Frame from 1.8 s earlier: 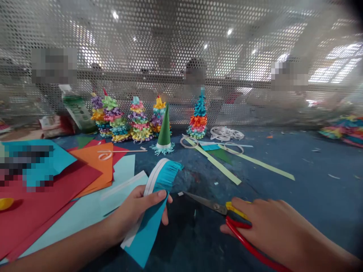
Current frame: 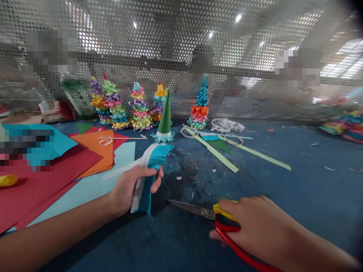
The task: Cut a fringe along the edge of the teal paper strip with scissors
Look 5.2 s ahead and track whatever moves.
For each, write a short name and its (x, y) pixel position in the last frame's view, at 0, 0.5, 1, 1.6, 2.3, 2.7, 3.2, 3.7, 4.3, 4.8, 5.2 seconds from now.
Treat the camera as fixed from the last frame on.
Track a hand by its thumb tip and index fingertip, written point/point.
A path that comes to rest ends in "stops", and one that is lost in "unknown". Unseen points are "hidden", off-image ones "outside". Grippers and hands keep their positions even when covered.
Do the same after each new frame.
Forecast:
teal paper strip with white edge: (147, 176) (148, 177) (148, 176) (147, 178) (154, 177) (152, 175) (151, 173) (148, 170) (151, 171) (155, 187) (157, 197)
scissors with red and yellow handles: (216, 216) (217, 224) (214, 221) (215, 217) (213, 212) (214, 214) (213, 213) (215, 207) (216, 203) (217, 208) (217, 211)
left hand: (159, 171)/(162, 177) (160, 172)/(163, 178) (159, 173)/(163, 180) (160, 174)/(164, 181) (164, 181)/(163, 190) (163, 180)/(163, 188) (162, 178)/(162, 185) (162, 172)/(160, 179) (167, 171)/(164, 177) (175, 186)/(171, 196) (178, 198)/(177, 203)
right hand: (213, 229)/(223, 221) (215, 239)/(223, 230) (211, 237)/(222, 229) (212, 237)/(223, 227) (204, 226)/(217, 217) (206, 232)/(221, 222) (208, 231)/(222, 222) (208, 221)/(225, 220) (212, 232)/(224, 219) (209, 243)/(227, 224) (206, 239)/(226, 223)

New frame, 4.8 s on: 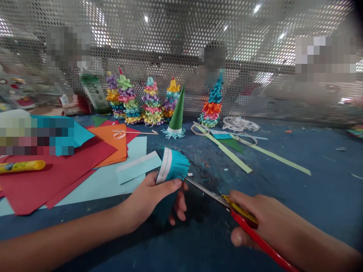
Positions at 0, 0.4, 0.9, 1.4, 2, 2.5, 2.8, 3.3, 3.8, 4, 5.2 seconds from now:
teal paper strip with white edge: (170, 180) (171, 190) (172, 187) (172, 187) (171, 200) (170, 202) (170, 203) (169, 201) (162, 183) (164, 179) (165, 183)
scissors with red and yellow handles: (230, 206) (230, 209) (231, 211) (232, 211) (235, 214) (236, 215) (236, 216) (233, 214) (220, 180) (210, 182) (211, 179)
left hand: (191, 181)/(185, 191) (193, 192)/(190, 197) (192, 192)/(185, 202) (191, 187)/(188, 202) (183, 190)/(196, 216) (183, 191)/(196, 219) (184, 192)/(194, 222) (183, 191)/(192, 220) (180, 166)/(178, 186) (180, 163)/(177, 178) (181, 171)/(177, 188)
right hand: (221, 239)/(240, 222) (217, 235)/(238, 222) (224, 239)/(243, 228) (230, 235)/(242, 233) (236, 246)/(245, 234) (230, 238)/(236, 229) (232, 243)/(240, 233) (240, 232)/(241, 231) (228, 194)/(223, 190) (218, 190)/(215, 191) unknown

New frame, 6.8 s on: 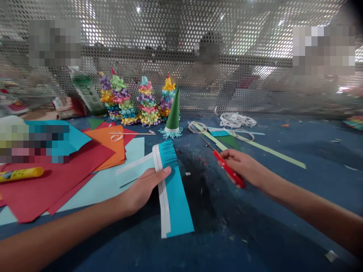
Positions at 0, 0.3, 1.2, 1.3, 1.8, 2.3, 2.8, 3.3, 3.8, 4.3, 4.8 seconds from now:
scissors with red and yellow handles: (218, 156) (195, 165) (237, 175) (238, 185) (242, 194) (241, 200) (239, 202) (239, 204) (237, 202) (236, 202) (234, 203)
left hand: (173, 165)/(173, 182) (180, 174)/(181, 190) (185, 174)/(183, 174) (186, 176)/(182, 175) (185, 172)/(184, 177) (192, 178)/(189, 184) (191, 182)/(192, 188) (191, 183)/(191, 190) (192, 189)/(192, 187) (192, 182)/(191, 188) (192, 182)/(190, 191)
right hand: (212, 164)/(219, 166) (179, 182)/(189, 186) (229, 184)/(238, 187) (223, 196)/(238, 194) (241, 220)/(253, 204) (235, 225)/(251, 212) (232, 223)/(250, 216) (237, 225)/(252, 220) (230, 223)/(249, 217) (230, 221)/(249, 219) (234, 226)/(247, 215)

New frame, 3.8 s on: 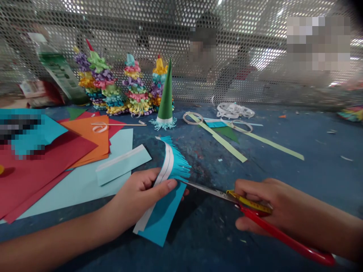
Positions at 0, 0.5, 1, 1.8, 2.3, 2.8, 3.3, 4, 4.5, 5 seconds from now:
teal paper strip with white edge: (165, 193) (165, 193) (164, 195) (161, 192) (162, 192) (162, 193) (163, 192) (163, 193) (162, 195) (156, 188)
scissors with red and yellow handles: (238, 202) (237, 202) (233, 201) (231, 201) (229, 201) (230, 202) (229, 201) (231, 199) (230, 203) (253, 198)
left hand: (185, 187)/(185, 184) (184, 179)/(184, 186) (184, 179)/(182, 189) (182, 175)/(178, 184) (184, 176)/(180, 183) (185, 177)/(182, 187) (187, 179)/(182, 186) (185, 179)/(181, 187) (186, 181)/(182, 189) (179, 172)/(171, 182)
right hand: (227, 222)/(248, 214) (227, 220)/(248, 217) (231, 225)/(246, 212) (234, 231)/(246, 214) (226, 224)/(242, 218) (228, 227)/(244, 220) (232, 232)/(245, 221) (235, 218)/(241, 215) (223, 224)/(242, 215) (237, 212)/(252, 202)

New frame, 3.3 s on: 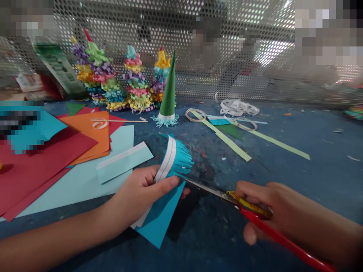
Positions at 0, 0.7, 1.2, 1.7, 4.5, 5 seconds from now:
teal paper strip with white edge: (166, 192) (166, 193) (165, 195) (159, 188) (163, 182) (165, 185)
scissors with red and yellow handles: (238, 204) (240, 202) (240, 206) (263, 201) (266, 185) (275, 197)
left hand: (191, 178)/(185, 185) (189, 179)/(184, 186) (190, 181)/(186, 188) (183, 172)/(174, 181) (184, 168)/(174, 182) (187, 174)/(181, 177)
right hand: (236, 232)/(249, 222) (239, 217)/(245, 215) (226, 224)/(246, 215) (241, 212)/(256, 202) (226, 93)/(229, 87) (282, 212)/(276, 204)

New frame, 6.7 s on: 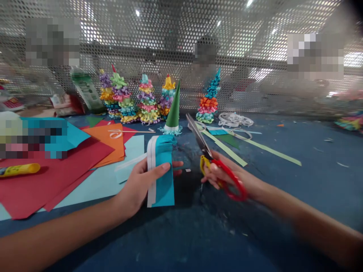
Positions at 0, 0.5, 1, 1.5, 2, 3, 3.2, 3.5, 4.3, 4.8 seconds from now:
teal paper strip with white edge: (161, 170) (160, 163) (163, 167) (166, 168) (168, 165) (165, 177) (166, 177) (166, 177) stops
scissors with red and yellow handles: (210, 157) (220, 168) (218, 174) (210, 178) (212, 179) (211, 177) (211, 176) (213, 177) stops
left hand: (175, 160)/(175, 160) (177, 162)/(175, 163) (176, 165)/(178, 177) (178, 170)/(175, 183) (181, 167)/(178, 183) (183, 168)/(182, 180) (184, 168)/(183, 182) (186, 168)/(183, 181) (186, 175)/(186, 184) (187, 173)/(182, 182)
right hand: (208, 167)/(207, 167) (216, 193)/(226, 183) (222, 205)/(233, 196) (215, 209)/(227, 200) (212, 206)/(223, 199) (217, 213)/(227, 201) (219, 211)/(228, 201) (220, 210)/(228, 201) (215, 207)/(232, 197) (226, 222)/(235, 205)

